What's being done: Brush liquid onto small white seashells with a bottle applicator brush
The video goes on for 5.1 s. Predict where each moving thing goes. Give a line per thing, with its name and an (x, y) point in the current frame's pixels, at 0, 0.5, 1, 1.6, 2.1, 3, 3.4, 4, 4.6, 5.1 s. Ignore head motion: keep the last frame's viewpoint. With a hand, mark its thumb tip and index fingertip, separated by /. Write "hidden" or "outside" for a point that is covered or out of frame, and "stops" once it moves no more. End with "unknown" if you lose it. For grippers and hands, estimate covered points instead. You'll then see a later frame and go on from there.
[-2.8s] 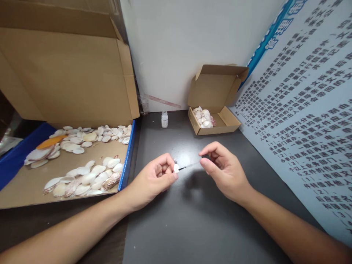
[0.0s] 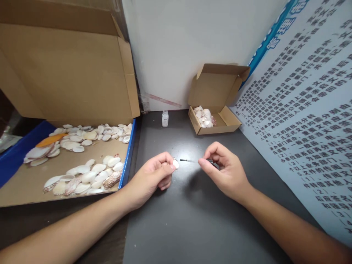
black-capped applicator brush: (196, 162) (192, 169) (194, 167) (194, 166) (194, 162) (193, 165) (195, 163) (196, 162) (194, 162) (195, 167)

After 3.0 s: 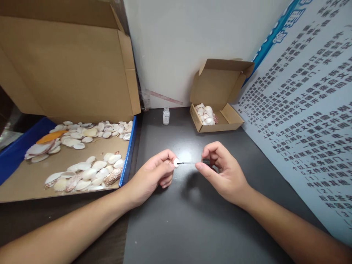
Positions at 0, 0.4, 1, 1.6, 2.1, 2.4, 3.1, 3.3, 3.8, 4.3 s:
right hand: (196, 164)/(204, 160) (198, 163)/(207, 160) (198, 163)/(207, 161) (198, 161)/(206, 161) (198, 162)/(207, 164) (199, 162)/(208, 164) (200, 160)/(209, 164) stops

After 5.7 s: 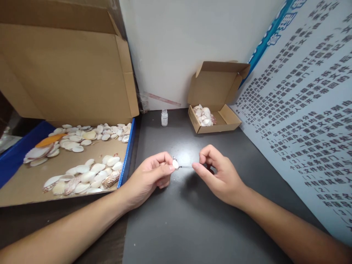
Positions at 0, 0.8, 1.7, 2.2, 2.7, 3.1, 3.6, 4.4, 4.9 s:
small white seashell: (175, 164) (166, 158) (167, 160) (171, 159) stops
black-capped applicator brush: (193, 167) (182, 160) (186, 159) (193, 158) (192, 158) (192, 159) (191, 161) stops
left hand: (177, 166)/(171, 171) (167, 160)/(163, 163) (168, 163)/(165, 164) (173, 160)/(169, 163) (172, 159)/(169, 163) (172, 158)/(169, 163) (171, 160)/(167, 164) stops
right hand: (193, 164)/(205, 166) (180, 165)/(188, 161) (186, 163)/(193, 160) (194, 160)/(203, 156) (194, 161)/(203, 157) (194, 163)/(202, 158) (193, 164)/(202, 161) stops

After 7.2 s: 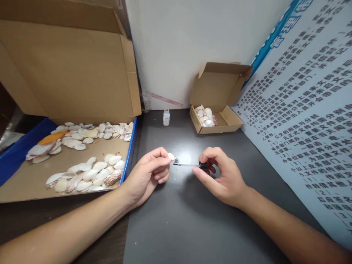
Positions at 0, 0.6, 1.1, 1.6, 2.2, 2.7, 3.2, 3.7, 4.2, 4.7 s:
black-capped applicator brush: (192, 166) (192, 163) (192, 163) (190, 166) (190, 165) (195, 162) (195, 158) (193, 162) (196, 160) (191, 163)

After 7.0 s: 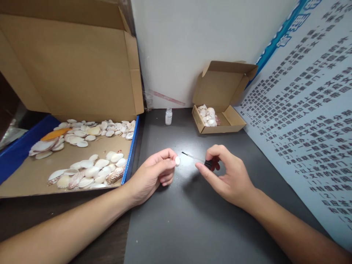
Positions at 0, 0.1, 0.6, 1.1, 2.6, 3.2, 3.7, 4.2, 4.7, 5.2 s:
small white seashell: (178, 161) (178, 161) (177, 162) (176, 162) (177, 161) (176, 163) (175, 164) (176, 166) stops
black-capped applicator brush: (197, 160) (198, 163) (196, 163) (197, 167) (199, 163) (195, 166) (194, 167) (197, 168) stops
left hand: (179, 161)/(174, 165) (179, 161)/(174, 165) (179, 163)/(174, 166) (177, 163)/(173, 167) (176, 163)/(174, 166) (176, 164)/(173, 166) (174, 165)/(171, 167) (176, 169)/(174, 170) stops
right hand: (199, 165)/(209, 166) (200, 167)/(210, 169) (199, 168)/(206, 169) (200, 170)/(209, 171) (202, 166)/(208, 169) (198, 170)/(204, 173) (197, 169)/(202, 172) (202, 170)/(205, 173) (203, 171)/(206, 174) (203, 172)/(207, 174)

